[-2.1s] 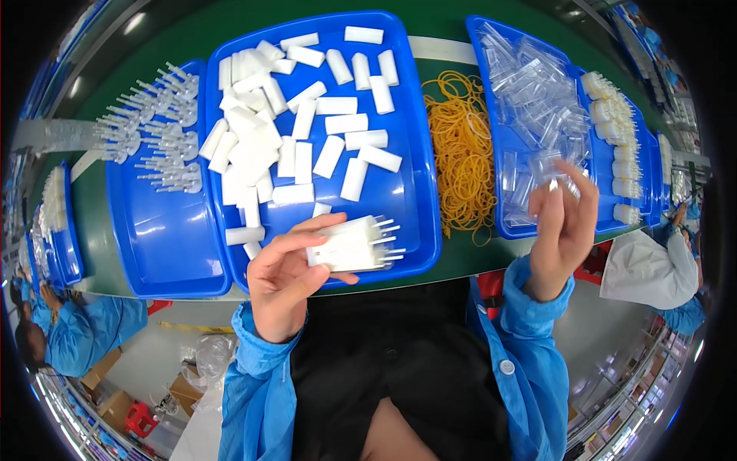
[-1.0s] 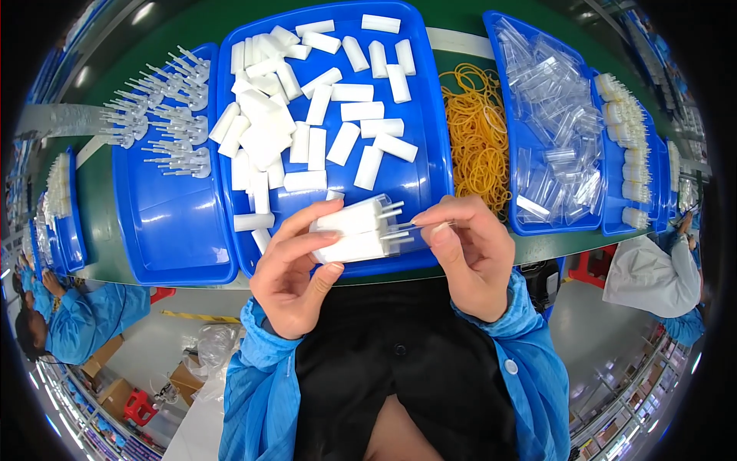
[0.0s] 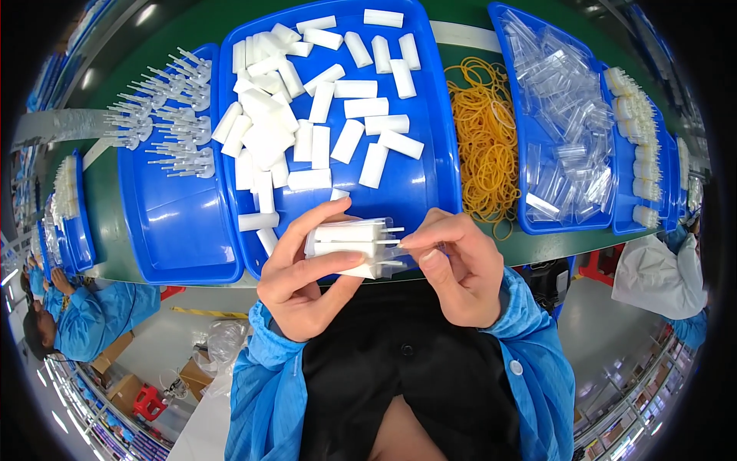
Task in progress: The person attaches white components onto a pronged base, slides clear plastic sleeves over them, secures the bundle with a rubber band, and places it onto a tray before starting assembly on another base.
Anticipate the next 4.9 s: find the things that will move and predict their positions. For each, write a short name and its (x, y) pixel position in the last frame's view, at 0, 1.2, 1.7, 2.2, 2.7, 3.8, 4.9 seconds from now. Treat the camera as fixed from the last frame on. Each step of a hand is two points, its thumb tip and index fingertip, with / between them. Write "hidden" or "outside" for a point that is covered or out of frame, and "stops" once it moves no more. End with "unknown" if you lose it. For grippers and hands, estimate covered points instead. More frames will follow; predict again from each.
pronged base with white components: (348, 245) (345, 244) (371, 244) (370, 244) (377, 254) (369, 222) (359, 239)
clear plastic sleeve: (394, 254) (390, 255) (401, 250) (418, 245) (395, 263) hidden hidden
clear plastic sleeve: hidden hidden hidden hidden hidden (548, 175) (447, 234)
left hand: (368, 277)/(366, 255) (363, 271)/(359, 258) (363, 289)/(350, 245) (349, 289)/(340, 230) (361, 295)/(353, 233) (337, 253)/(334, 199) (353, 282)/(330, 240)
right hand: (414, 258)/(408, 245) (412, 260)/(409, 246) (425, 252)/(424, 238) (436, 254)/(437, 219) (417, 277)/(427, 254) (535, 168)/(550, 166) (483, 225)/(453, 210)

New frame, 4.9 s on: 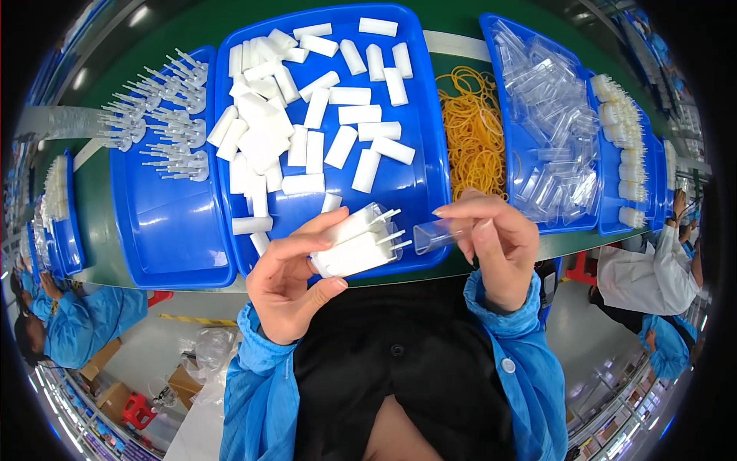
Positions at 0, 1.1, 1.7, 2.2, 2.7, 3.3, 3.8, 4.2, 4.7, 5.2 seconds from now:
pronged base with white components: (354, 242) (344, 239) (350, 241) (352, 240) (351, 234) (342, 247) (342, 252) (338, 243) (359, 241) (352, 242)
clear plastic sleeve: (440, 235) (424, 233) (439, 235) (416, 236) (402, 240) (389, 248) (388, 255) (384, 253) (393, 247) (406, 238)
left hand: (348, 284)/(326, 243) (339, 282)/(322, 248) (344, 280)/(329, 248) (348, 280)/(336, 246) (349, 272)/(339, 243) (361, 278)/(359, 254) (364, 284)/(359, 261) (358, 271)/(356, 255) (347, 284)/(333, 231) (336, 288)/(323, 233)
right hand: (474, 227)/(445, 212) (447, 237)/(447, 217) (460, 232)/(463, 207) (443, 231)/(445, 213) (420, 231)/(423, 219) (413, 236)/(413, 228) (410, 247)/(410, 237) (408, 247)/(408, 239) (410, 247)/(414, 232) (421, 242)/(421, 220)

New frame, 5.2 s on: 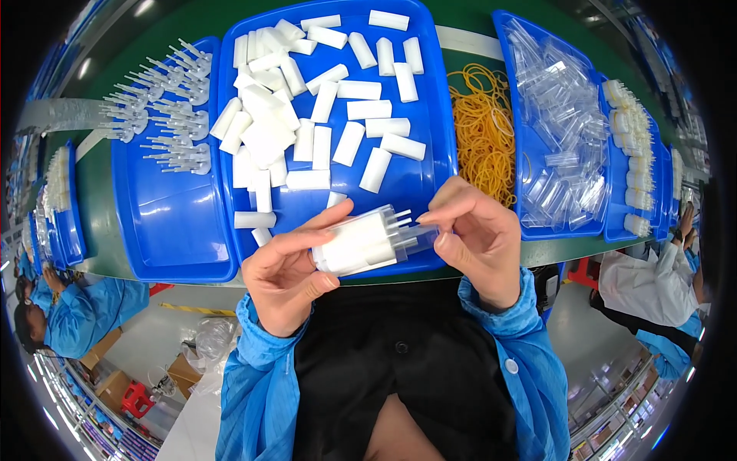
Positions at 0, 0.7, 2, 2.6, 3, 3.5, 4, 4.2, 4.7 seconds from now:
pronged base with white components: (357, 242) (375, 250) (385, 310) (337, 283) (366, 287) (376, 301) (377, 293) (385, 296) (306, 243)
clear plastic sleeve: (412, 240) (390, 246) hidden hidden hidden hidden hidden hidden hidden
yellow rubber band: hidden hidden (498, 233) (498, 233) (503, 257) (462, 283) (439, 269) (424, 286) (385, 325)
left hand: (340, 289)/(327, 232) (359, 295)/(356, 237) (391, 346)/(407, 297) (384, 318)/(369, 297) (405, 331)/(395, 294) (401, 349)/(404, 306) (400, 319)/(394, 292) (405, 312)/(414, 265) (366, 277)/(339, 239)
right hand: (428, 244)/(429, 222) (408, 270)/(429, 253) (370, 341)/(385, 281) (504, 263)/(513, 245) (515, 246)/(518, 242) (451, 286)/(450, 267) (429, 303)/(439, 259) (405, 325)/(377, 286) (445, 402)/(460, 385)

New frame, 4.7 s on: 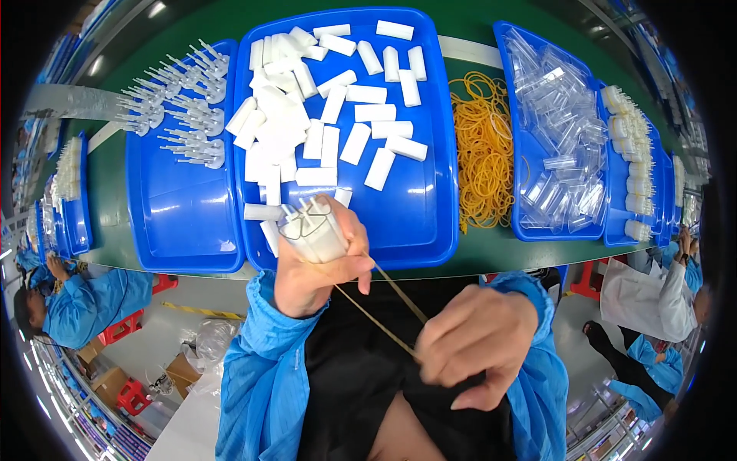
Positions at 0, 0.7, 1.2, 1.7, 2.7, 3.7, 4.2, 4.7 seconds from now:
pronged base with white components: (313, 232) (393, 270) (341, 248) (373, 266) (408, 302) (423, 311) (410, 291) (410, 282)
yellow rubber band: (386, 311) (371, 274) (343, 271) (355, 284) (390, 306) (406, 313) (392, 296) (389, 287)
left hand: (369, 267)/(345, 229) (411, 287)/(398, 197) (391, 292)/(378, 180) (393, 306)/(401, 223) (419, 349)/(445, 285) (426, 356)/(455, 292) (424, 328)/(429, 233) (426, 317)/(413, 219)
right hand: (443, 392)/(459, 376) (389, 302)/(390, 226) (410, 279)/(404, 206) (471, 276)/(483, 232) (521, 388)/(502, 366) (509, 406)/(500, 382) (414, 329)/(418, 259) (403, 325)/(412, 270)

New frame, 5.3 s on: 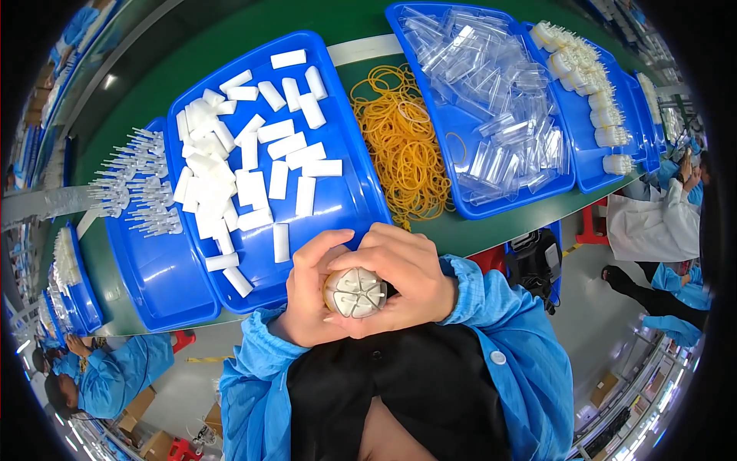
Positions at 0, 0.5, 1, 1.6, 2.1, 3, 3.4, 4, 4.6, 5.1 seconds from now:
pronged base with white components: (356, 293) (351, 299) (617, 156) (589, 102) (597, 100) stops
left hand: (378, 306)/(341, 232) (370, 318)/(325, 222) (288, 254)/(285, 238) (255, 234)/(265, 234) (271, 227)/(279, 228) (283, 224)/(293, 227) stops
right hand: (337, 315)/(343, 260) (344, 319)/(352, 280) (617, 147)/(626, 154) (585, 97)/(601, 99) (554, 99)/(576, 109) (548, 76)/(557, 91) (542, 65)/(548, 74) (562, 79)/(574, 87) (573, 86)/(592, 87) (580, 108)/(586, 121)

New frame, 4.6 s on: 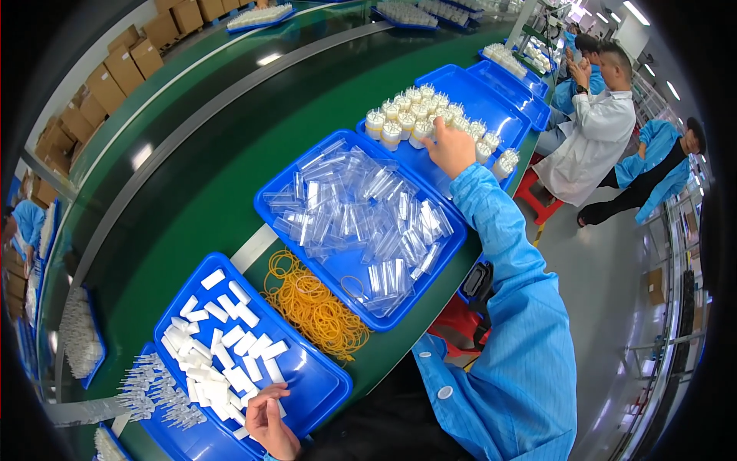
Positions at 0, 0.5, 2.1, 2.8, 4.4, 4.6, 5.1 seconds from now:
pronged base with white components: (446, 137) (446, 137) (446, 137) (446, 137) (420, 131) stops
left hand: (269, 398)/(275, 396) (269, 398)/(276, 396) (270, 397)/(276, 395) (272, 398)/(280, 396) (275, 397)/(282, 395) (274, 398)/(282, 396) outside
right hand: (424, 141)/(439, 126) (443, 149)/(455, 154) (483, 174)/(517, 167) (481, 162)/(503, 150) (417, 136)/(429, 118) (429, 136)/(445, 121) (443, 151)/(455, 148)

